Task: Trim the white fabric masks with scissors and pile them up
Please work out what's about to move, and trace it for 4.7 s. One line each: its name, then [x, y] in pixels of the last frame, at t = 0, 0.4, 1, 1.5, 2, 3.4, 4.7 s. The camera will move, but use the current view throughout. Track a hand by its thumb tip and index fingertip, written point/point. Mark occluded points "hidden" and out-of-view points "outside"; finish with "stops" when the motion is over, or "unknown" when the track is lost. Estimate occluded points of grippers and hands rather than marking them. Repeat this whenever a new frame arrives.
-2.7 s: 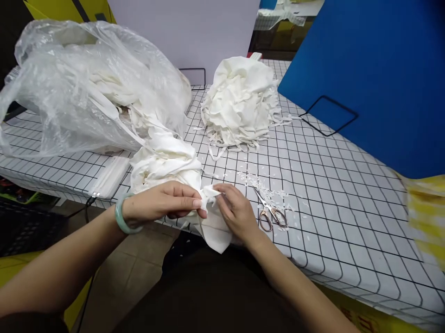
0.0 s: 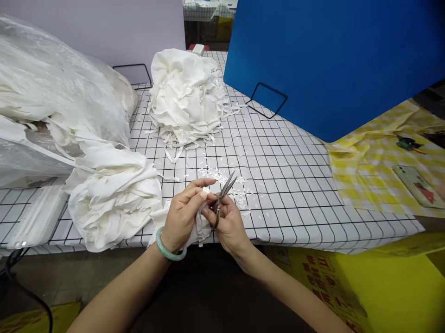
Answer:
metal scissors with copper handles: [220, 198] [218, 200] [227, 210] [227, 212] [227, 213] [247, 204] [235, 174]
white fabric mask: [182, 220] [179, 214] [177, 213] [179, 213] [180, 212] [181, 215] [180, 191]
left hand: [206, 190]/[216, 200] [204, 187]/[214, 197] [207, 196]/[214, 206] [211, 201]/[214, 214] [213, 203]/[218, 214] [233, 214]/[244, 223] [157, 194]/[162, 187]
right hand: [198, 217]/[210, 202] [200, 211]/[215, 198] [215, 220]/[232, 217] [214, 225]/[231, 221] [213, 225]/[231, 222] [224, 215]/[231, 203] [207, 185]/[219, 178]

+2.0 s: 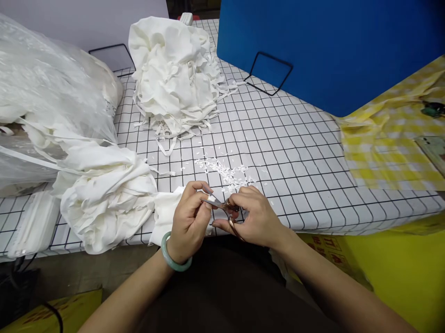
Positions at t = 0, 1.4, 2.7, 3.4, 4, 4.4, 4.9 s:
metal scissors with copper handles: [226, 208] [248, 197] [233, 164] [180, 183] [160, 201] [206, 208] [208, 209]
white fabric mask: [172, 213] [176, 214] [171, 189] [159, 201] [139, 234] [159, 204] [158, 202]
left hand: [209, 200]/[215, 211] [232, 210]/[245, 219] [147, 193]/[152, 185] [158, 227]/[166, 232] [116, 197]/[132, 207] [177, 200]/[189, 209] [182, 200]/[193, 212]
right hand: [212, 222]/[232, 216] [223, 211]/[231, 196] [201, 180]/[214, 171] [162, 205]/[166, 187] [136, 233]/[153, 214] [190, 225]/[211, 216] [192, 226]/[215, 219]

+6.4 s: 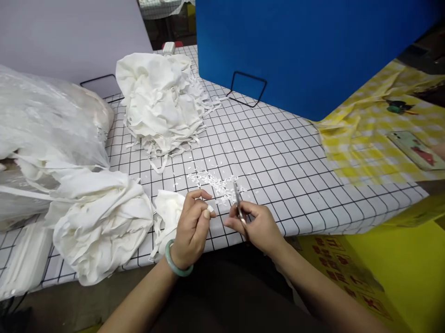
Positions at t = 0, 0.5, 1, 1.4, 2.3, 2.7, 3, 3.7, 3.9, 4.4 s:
metal scissors with copper handles: [239, 207] [172, 236] [164, 166] [132, 183] [178, 234] [202, 223] [265, 200] [181, 201] [181, 206] [174, 190]
white fabric mask: [171, 213] [161, 227] hidden hidden hidden hidden hidden hidden hidden hidden
white fabric mask: hidden hidden hidden [94, 212] [123, 233] [156, 276] [195, 238] [145, 253] [145, 251] [147, 262]
left hand: [204, 211]/[214, 220] [155, 240]/[159, 221] [171, 209]/[178, 203] [57, 212]/[57, 207] [101, 229]/[114, 214] [147, 258]/[155, 245] [139, 245]/[147, 241] [128, 242]/[140, 249] [129, 235]/[138, 242] [133, 243]/[153, 250]
right hand: [222, 220]/[234, 221] [166, 246]/[163, 241] [149, 168]/[158, 160] [116, 190]/[127, 183] [149, 265]/[164, 247] [167, 265]/[196, 233] [224, 226]/[246, 201] [156, 227]/[168, 212] [160, 232]/[165, 218] [150, 222]/[158, 217]

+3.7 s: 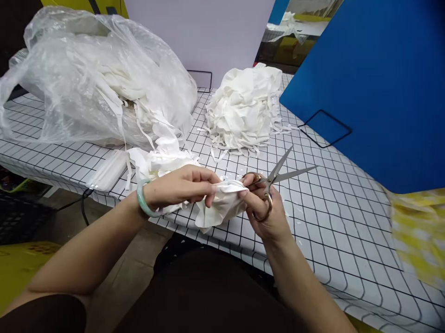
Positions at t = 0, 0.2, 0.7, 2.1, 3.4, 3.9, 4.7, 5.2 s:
metal scissors with copper handles: [269, 181] [261, 186] [271, 170] [247, 217] [258, 217] [299, 221] [290, 171] [279, 184]
white fabric mask: [222, 203] [220, 203] [225, 210] [241, 211] [238, 199] [239, 203] [233, 207] [232, 203]
left hand: [224, 187]/[222, 199] [226, 183]/[222, 193] [229, 189]/[230, 204] [235, 196]/[241, 210] [251, 199]/[253, 213] [278, 203]/[275, 216] [210, 165]/[210, 167] [214, 223]/[214, 217]
right hand: [238, 190]/[244, 186] [233, 196]/[237, 190] [238, 183]/[238, 184] [229, 224]/[252, 231] [242, 216]/[264, 235] [269, 221]/[272, 215] [256, 178]/[261, 177] [251, 188]/[257, 185]

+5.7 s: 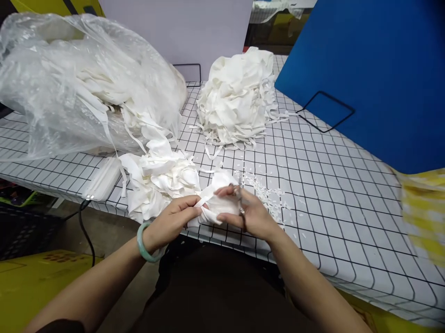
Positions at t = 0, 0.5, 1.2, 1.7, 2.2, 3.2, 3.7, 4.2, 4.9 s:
metal scissors with copper handles: [239, 194] [243, 204] [245, 217] [244, 217] [247, 218] [233, 215] [310, 76] [210, 190] [271, 257]
white fabric mask: [219, 199] [212, 203] [222, 203] [220, 204] [220, 203] [210, 209] [246, 123] [253, 136] [253, 136]
white fabric mask: hidden hidden hidden hidden hidden hidden hidden [182, 173] [199, 150]
left hand: [205, 207]/[206, 217] [210, 200]/[215, 215] [229, 202]/[234, 217] [230, 204]/[236, 220] [236, 207]/[244, 221] [200, 223]/[209, 213] [244, 88]/[254, 82] [174, 166]/[181, 165] [169, 138]/[170, 138]
right hand: [218, 214]/[221, 198] [225, 201]/[229, 200] [229, 233]/[246, 231] [227, 230]/[254, 234] [231, 227]/[256, 235] [230, 221]/[229, 218] [257, 92]/[267, 93] [198, 199]/[203, 190] [235, 285]/[248, 269]

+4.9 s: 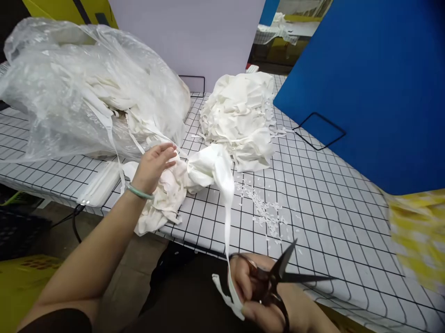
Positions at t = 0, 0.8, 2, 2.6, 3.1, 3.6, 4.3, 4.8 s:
metal scissors with copper handles: [274, 278] [244, 174] [251, 228] [252, 228] [263, 233] [293, 235] [246, 226] [390, 171]
white fabric mask: [211, 168] [205, 188] [242, 199] [246, 196] [257, 199] [257, 218] [228, 217] [272, 200]
left hand: [175, 148]/[175, 148] [208, 201]/[219, 205] [240, 213]/[239, 229] [244, 218]/[250, 231] [261, 221]/[263, 234] [245, 208]/[239, 219] [211, 174]/[217, 175] [213, 196]/[227, 176]
right hand: [239, 307]/[251, 289] [217, 181]/[223, 178] [237, 243]/[258, 247] [238, 240]/[260, 248] [247, 239]/[270, 253] [273, 236]/[271, 234] [234, 228]/[238, 227] [300, 182]/[279, 177]

